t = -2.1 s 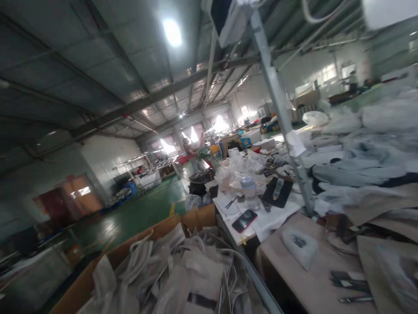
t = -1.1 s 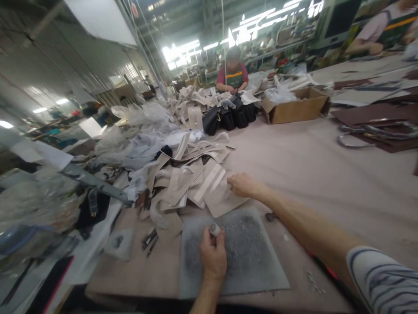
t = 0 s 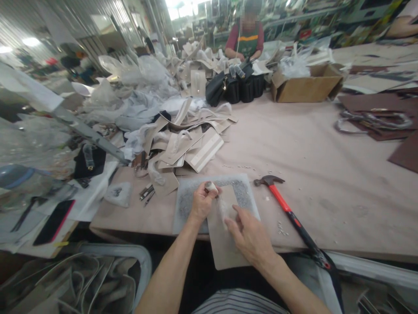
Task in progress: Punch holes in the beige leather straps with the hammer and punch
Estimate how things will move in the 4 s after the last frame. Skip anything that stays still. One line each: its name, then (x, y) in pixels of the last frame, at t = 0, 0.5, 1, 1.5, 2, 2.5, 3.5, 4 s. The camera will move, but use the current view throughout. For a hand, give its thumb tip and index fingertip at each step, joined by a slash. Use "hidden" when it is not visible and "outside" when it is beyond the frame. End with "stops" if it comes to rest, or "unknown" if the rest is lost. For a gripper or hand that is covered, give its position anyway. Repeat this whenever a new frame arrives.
claw hammer with red and black handle: (288, 212) (285, 207) (269, 188) (278, 172) (273, 201) (289, 214) (285, 209) (279, 210)
cylindrical metal hole punch: (211, 188) (214, 189) (216, 191) (219, 193) (218, 193) (203, 183) (222, 189) (229, 192)
beige leather strap with wrapped handle: (227, 227) (229, 229) (229, 229) (229, 229) (229, 229) (225, 228) (236, 231) (236, 231)
left hand: (218, 190)/(216, 187) (220, 191)/(218, 188) (221, 195)/(222, 195) (221, 197)/(223, 195) (222, 198)/(223, 195) (214, 182)/(210, 180) (229, 193)/(228, 189) (231, 196)/(233, 194)
right hand: (231, 217)/(234, 207) (284, 208)/(287, 210) (259, 190)/(265, 201) (263, 181)/(267, 192) (270, 200)/(274, 203) (227, 220)/(222, 220) (279, 207)/(283, 203) (269, 204)/(274, 208)

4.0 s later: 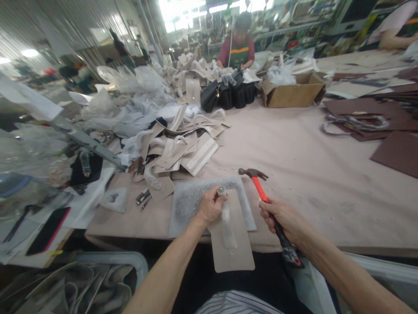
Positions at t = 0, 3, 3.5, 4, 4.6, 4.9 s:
claw hammer with red and black handle: (268, 207) (238, 173) stops
cylindrical metal hole punch: (222, 192) (197, 194) (196, 192) (197, 192) (191, 196) (198, 186)
beige leather strap with wrapped handle: (172, 154) (172, 154) (167, 150) (162, 151) (224, 203) (223, 224)
left hand: (224, 196)/(226, 194) (201, 197)/(201, 194) (201, 195)/(201, 193) (201, 194)/(202, 193) (197, 195)/(195, 193) (206, 188)/(204, 185)
right hand: (260, 201)/(264, 206) (173, 159)/(174, 151) (173, 139)/(178, 141) (174, 143)/(168, 137) (218, 183)/(219, 179) (219, 226)/(219, 213)

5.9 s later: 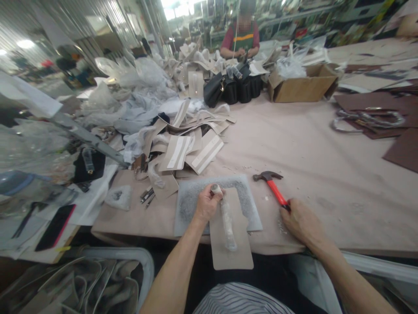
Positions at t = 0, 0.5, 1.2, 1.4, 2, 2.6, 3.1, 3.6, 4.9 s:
claw hammer with red and black handle: (283, 203) (266, 202) (261, 208) (274, 187) (277, 206) (283, 201) (283, 201) (283, 201) (275, 203)
cylindrical metal hole punch: (216, 190) (222, 193) (222, 193) (222, 195) (222, 194) (207, 182) (213, 186) (217, 192) (223, 199)
left hand: (223, 193)/(221, 189) (225, 197)/(226, 195) (225, 198)/(226, 196) (224, 199)/(226, 194) (225, 200)/(226, 189) (216, 183)/(213, 182) (222, 190)/(218, 184) (224, 195)/(222, 193) (227, 203)/(229, 201)
right hand: (283, 207)/(286, 209) (260, 203)/(267, 212) (261, 210)/(269, 218) (270, 196)/(279, 206) (277, 206)/(280, 213) (229, 220)/(226, 218) (222, 223)/(224, 204) (271, 206)/(275, 197) (276, 206)/(284, 216)

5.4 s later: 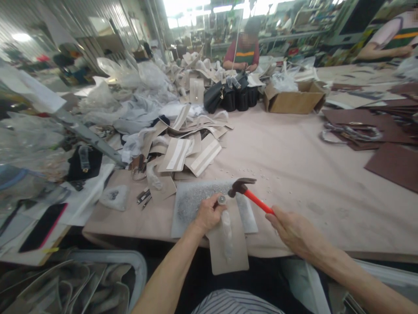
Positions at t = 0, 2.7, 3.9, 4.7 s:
claw hammer with red and black handle: (269, 212) (251, 193) stops
cylindrical metal hole punch: (221, 201) hidden hidden (215, 188)
beige leather strap with wrapped handle: (160, 181) (160, 181) (202, 198) (228, 225)
left hand: (225, 206)/(227, 202) (190, 201)/(190, 196) unknown
right hand: (268, 216)/(273, 224) (178, 199)/(178, 190) (193, 177)/(186, 169) (241, 212)/(240, 202)

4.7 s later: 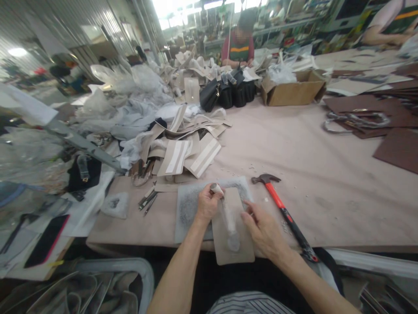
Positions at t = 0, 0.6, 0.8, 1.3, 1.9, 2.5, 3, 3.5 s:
claw hammer with red and black handle: (283, 209) (282, 209) (277, 191) (267, 189) (277, 184) (274, 196) (287, 202) (287, 202)
cylindrical metal hole punch: (216, 189) (222, 193) (223, 192) (221, 190) (223, 192) (223, 194) (200, 181) (215, 188)
beige leather strap with wrapped handle: (232, 227) (232, 228) (232, 228) (232, 228) (232, 228) (232, 228) (230, 214) (229, 226)
left hand: (223, 192)/(220, 187) (225, 198)/(227, 193) (225, 198)/(228, 194) (225, 196)/(226, 194) (225, 199)/(227, 198) (226, 200)/(227, 197) (211, 183)/(207, 181) (222, 190)/(218, 185)
right hand: (244, 212)/(243, 202) (271, 206)/(275, 207) (269, 195)/(273, 205) (264, 191)/(272, 202) (268, 196)/(275, 205) (269, 196)/(270, 197) (236, 211)/(232, 208) (224, 223)/(229, 205)

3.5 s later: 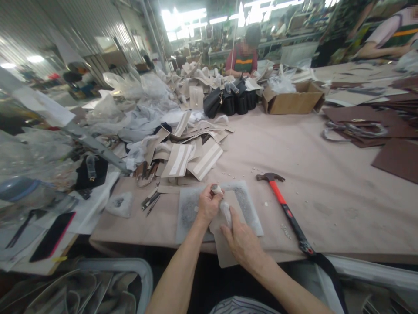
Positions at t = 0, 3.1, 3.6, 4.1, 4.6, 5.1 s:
cylindrical metal hole punch: (216, 190) (227, 203) (225, 201) (208, 192) (203, 196) (219, 195)
beige leather strap with wrapped handle: (230, 229) (260, 226) (259, 234) (245, 223) (232, 228) (232, 230)
left hand: (223, 193)/(220, 188) (237, 201)/(232, 200) (233, 199)/(230, 198) (216, 191)/(212, 189) (211, 197)/(205, 191) (227, 198)/(223, 193)

